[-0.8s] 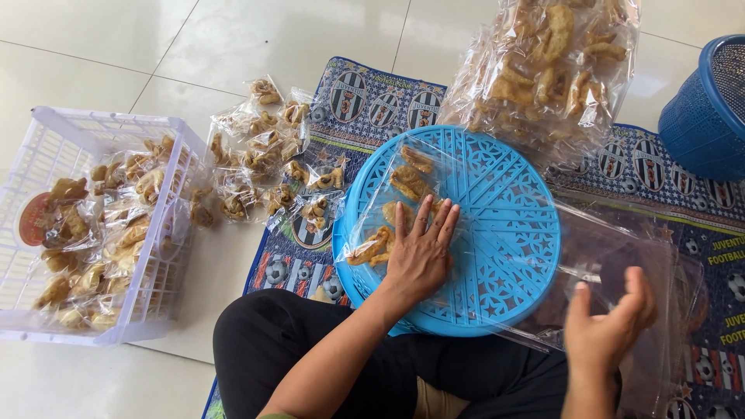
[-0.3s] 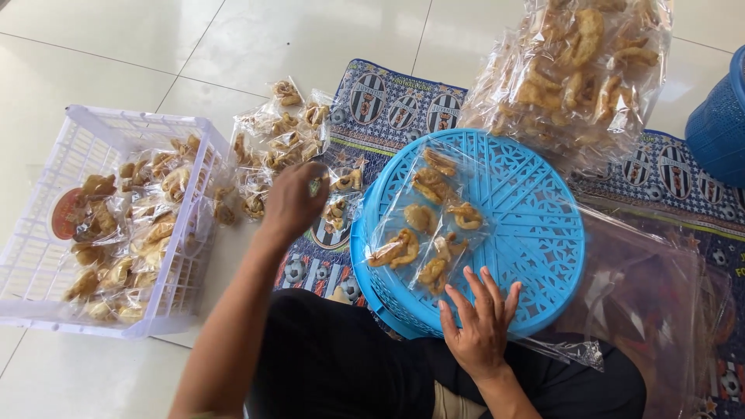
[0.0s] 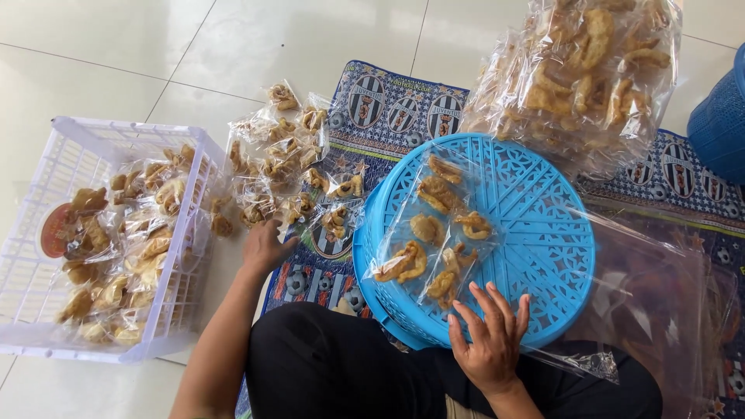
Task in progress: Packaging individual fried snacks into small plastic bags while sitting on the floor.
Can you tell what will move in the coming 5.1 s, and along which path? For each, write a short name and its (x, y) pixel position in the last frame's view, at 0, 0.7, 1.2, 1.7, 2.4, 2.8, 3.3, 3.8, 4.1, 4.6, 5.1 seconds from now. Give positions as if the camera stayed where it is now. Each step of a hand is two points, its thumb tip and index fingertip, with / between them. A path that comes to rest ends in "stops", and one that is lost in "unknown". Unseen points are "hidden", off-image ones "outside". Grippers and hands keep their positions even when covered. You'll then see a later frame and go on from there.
small wrapped fried snack packet: (296, 209) (292, 208) (413, 270) (456, 281) (449, 283) (448, 283) (457, 288) (457, 296) (463, 300) (459, 307) (444, 309)
left hand: (299, 239)/(283, 226) (297, 217)/(292, 220) (380, 256)/(380, 259) (445, 298)/(445, 280) (434, 299)/(431, 296) (431, 292)/(425, 291) (433, 290)/(427, 287) (441, 298)/(434, 301) (441, 298)/(433, 301) (446, 298)/(440, 296) (443, 291)/(439, 293)
right hand: (451, 315)/(454, 307) (453, 314)/(456, 306) (463, 319)/(472, 283) (481, 299)/(477, 287) (465, 299)/(466, 300) (470, 290)/(469, 298) (473, 313)/(479, 310) (488, 300)/(486, 289) (493, 298)/(491, 296) (484, 313)/(490, 316) (451, 325)/(452, 307)

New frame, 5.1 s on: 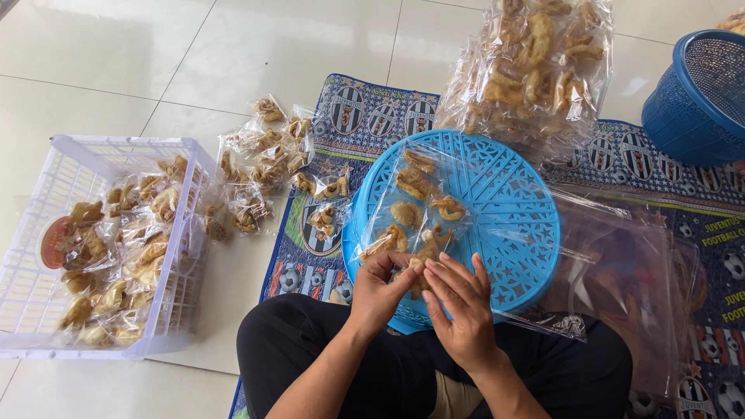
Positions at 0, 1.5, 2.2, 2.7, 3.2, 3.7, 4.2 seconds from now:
large clear plastic bag partly filled with snacks: (461, 234) (461, 234) (459, 236) (459, 231) (473, 228) (481, 231) (488, 226)
small wrapped fried snack packet: (421, 280) (437, 295) (637, 257) (635, 273) (652, 297) (663, 297) (585, 325)
left hand: (418, 263)/(416, 266) (433, 276)/(421, 262) (412, 291)/(422, 263) (363, 246)/(374, 229) (582, 334)/(560, 297) (595, 311)/(601, 290) (590, 296)/(588, 295)
right hand: (427, 292)/(426, 273) (450, 314)/(458, 288) (640, 280)/(645, 251) (651, 292)/(637, 271) (660, 322)/(644, 283) (678, 324)/(655, 282) (607, 337)/(593, 312)

